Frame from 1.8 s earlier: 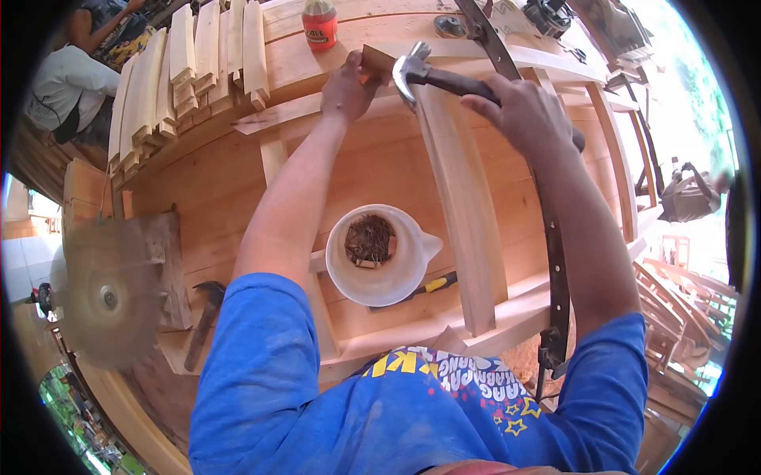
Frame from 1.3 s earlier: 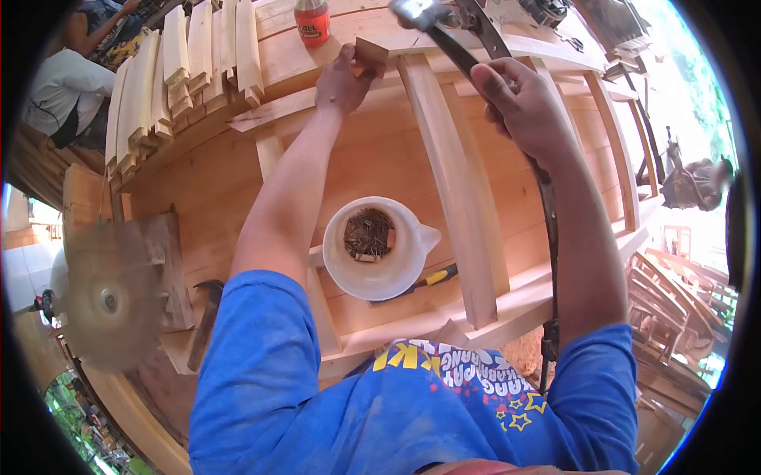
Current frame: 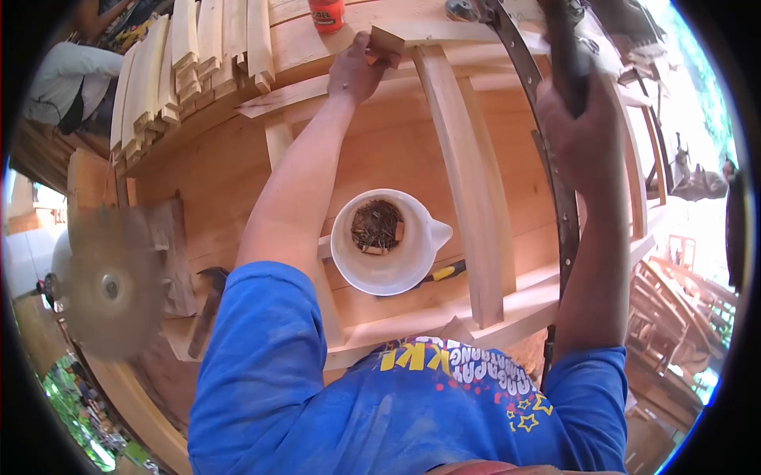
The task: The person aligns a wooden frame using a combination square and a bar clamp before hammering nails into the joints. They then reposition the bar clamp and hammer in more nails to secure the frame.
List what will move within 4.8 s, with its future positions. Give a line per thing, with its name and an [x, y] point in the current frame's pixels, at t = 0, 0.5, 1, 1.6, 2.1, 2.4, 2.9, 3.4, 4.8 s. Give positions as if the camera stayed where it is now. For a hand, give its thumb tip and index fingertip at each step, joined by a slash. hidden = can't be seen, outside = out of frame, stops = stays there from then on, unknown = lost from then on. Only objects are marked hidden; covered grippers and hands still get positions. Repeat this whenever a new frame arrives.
claw hammer with shiny steel head and dark handle: [567, 53] [459, 75] [455, 103] [459, 91] [512, 55] [494, 54] [537, 63] [506, 58] outside
left hand: [387, 57]/[369, 43] [390, 58]/[369, 39] [391, 58]/[370, 39] [391, 58]/[369, 39] [394, 27]/[385, 30] [396, 23]/[395, 26] stops
right hand: [553, 84]/[555, 66] [509, 93]/[504, 86] [507, 98]/[503, 94] [508, 97]/[505, 89] [493, 81]/[517, 49] [485, 72]/[511, 38] [510, 75]/[539, 39] [484, 98]/[509, 54] [462, 12]/[464, 3]

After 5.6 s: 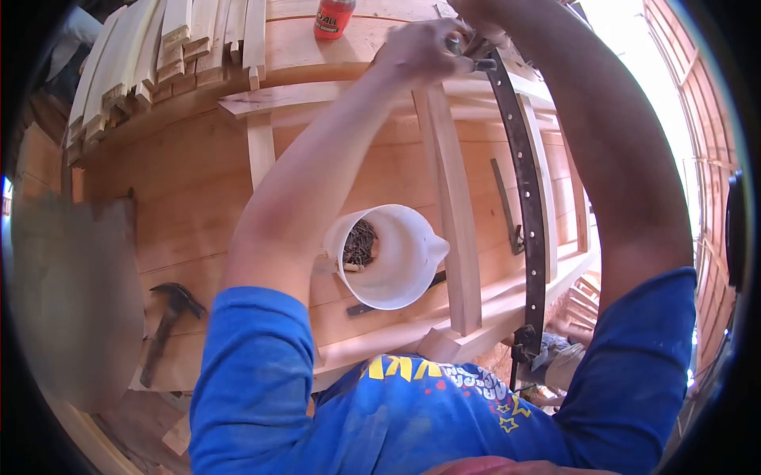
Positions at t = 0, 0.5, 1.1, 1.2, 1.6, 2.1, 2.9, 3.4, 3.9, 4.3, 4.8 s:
claw hammer with shiny steel head and dark handle: [478, 43] [519, 31] [569, 105] [583, 134] [557, 243] [615, 239] [565, 255] [570, 244] [564, 252] stops
left hand: [462, 54]/[456, 41] [502, 56]/[491, 44] [553, 45]/[553, 13] [524, 68]/[517, 28] [518, 283]/[526, 255] [326, 362]/[327, 353] [319, 338]/[310, 322] [246, 300]/[238, 282] [370, 261]/[367, 253] [377, 260]/[375, 254] [368, 259]/[367, 249]
right hand: [500, 33]/[495, 18] [552, 5]/outside [608, 148]/[621, 138] [617, 186]/[631, 180] [591, 275]/[608, 271] [587, 281]/[583, 266] [552, 269]/[548, 259] [551, 271]/[551, 260] [549, 276]/[554, 273] stops

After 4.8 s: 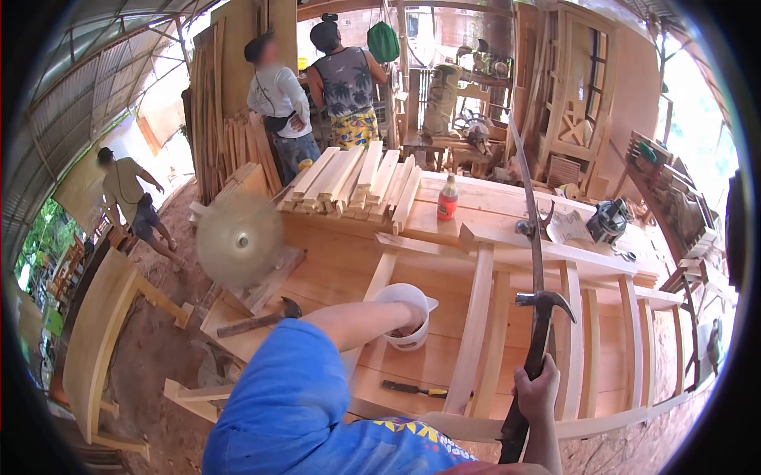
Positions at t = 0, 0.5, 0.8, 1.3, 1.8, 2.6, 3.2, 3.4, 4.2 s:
claw hammer with shiny steel head and dark handle: [536, 348] [536, 347] [535, 348] [533, 351] [534, 347] [552, 289] [519, 243] [506, 248] [505, 247]
left hand: [407, 327]/[412, 328] [413, 323]/[420, 325] [415, 312]/[422, 310] [416, 296]/[420, 290] [436, 270]/[442, 261] [494, 230]/[494, 230] [491, 232]/[492, 231] [491, 233]/[492, 231] [479, 242]/[475, 228]
right hand: [520, 370]/[529, 370] [521, 370]/[529, 369] [520, 369]/[528, 369] [519, 368]/[528, 372] [518, 366]/[525, 368] [532, 310]/[537, 313] [508, 262]/[529, 241] [502, 259]/[520, 237] [502, 256]/[518, 235]

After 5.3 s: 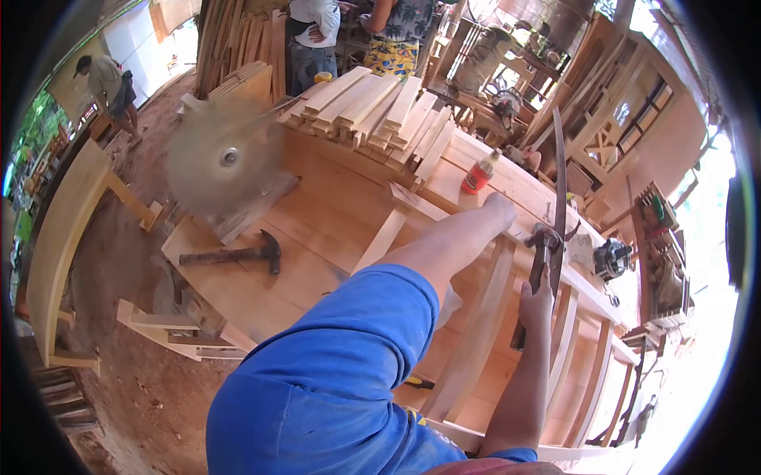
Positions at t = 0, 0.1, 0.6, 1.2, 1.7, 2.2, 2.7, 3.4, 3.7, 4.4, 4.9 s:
claw hammer with shiny steel head and dark handle: [537, 267] [536, 268] [534, 270] [535, 274] [534, 273] [533, 273] [534, 271] [545, 259] [585, 273] [544, 271] [537, 265]
right hand: [528, 284]/[548, 263] [527, 285]/[548, 262] [522, 288]/[541, 267] [525, 292]/[546, 267] [527, 293]/[547, 268] [524, 291]/[543, 266] [525, 290]/[544, 267] [534, 276]/[555, 257] [580, 256]/[606, 243] [536, 277]/[554, 258] [533, 272]/[554, 252]

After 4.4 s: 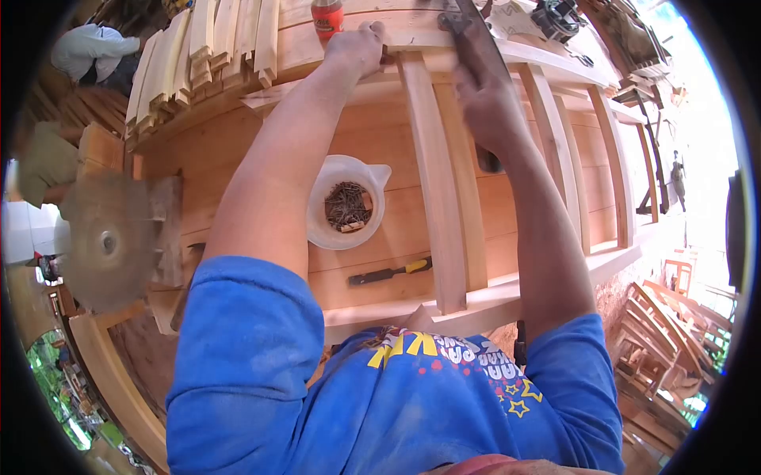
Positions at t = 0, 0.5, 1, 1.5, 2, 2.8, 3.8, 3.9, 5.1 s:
claw hammer with shiny steel head and dark handle: [471, 65] [453, 64] [452, 58] [564, 140] [560, 160] [574, 173] [572, 187] [570, 188] [640, 414]
left hand: [379, 58]/[370, 33] [381, 55]/[371, 33] [380, 54]/[371, 32] [366, 37]/[352, 23] [386, 330]/[366, 300] [236, 362]/[242, 354] [226, 387]/[225, 378] [232, 390]/[230, 380] [394, 414]/[401, 402]
right hand: [463, 79]/[473, 41] [453, 75]/[467, 33] [457, 79]/[472, 39] [552, 168]/[560, 132] [547, 196]/[564, 147] [557, 184]/[564, 158] [552, 197]/[559, 172] [550, 198]/[558, 171] [614, 421]/[640, 390]

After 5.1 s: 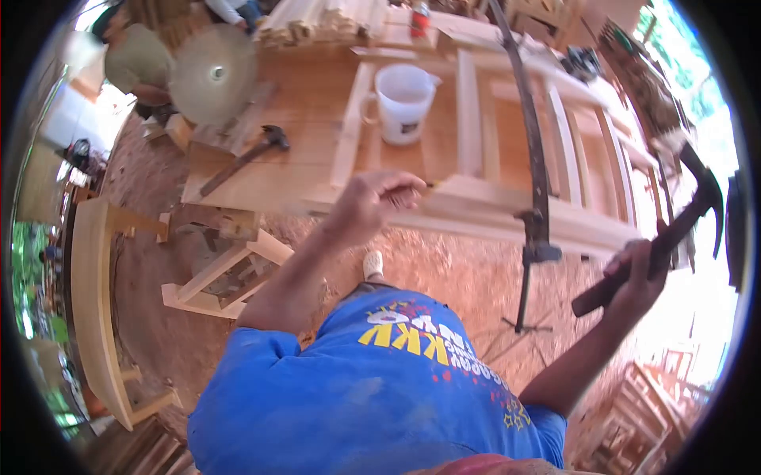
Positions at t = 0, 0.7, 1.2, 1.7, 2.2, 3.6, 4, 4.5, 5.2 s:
claw hammer with shiny steel head and dark handle: [668, 237] [544, 262] [564, 217] [567, 195] [618, 206] [515, 204] [498, 214] [501, 206] [506, 248]
left hand: [411, 198]/[420, 186] [475, 173]/[477, 174] [478, 175]/[478, 172] [476, 176]/[478, 175] [466, 197]/[464, 168] [457, 206]/[455, 181] [457, 203]/[454, 178] [456, 200]/[454, 176] [428, 202]/[422, 189]
right hand: [642, 239]/[656, 220] [518, 287]/[529, 277] [537, 247]/[571, 217] [539, 219]/[566, 185] [579, 221]/[608, 187] [506, 233]/[534, 200] [499, 238]/[523, 203] [496, 234]/[519, 201] [481, 260]/[496, 259]

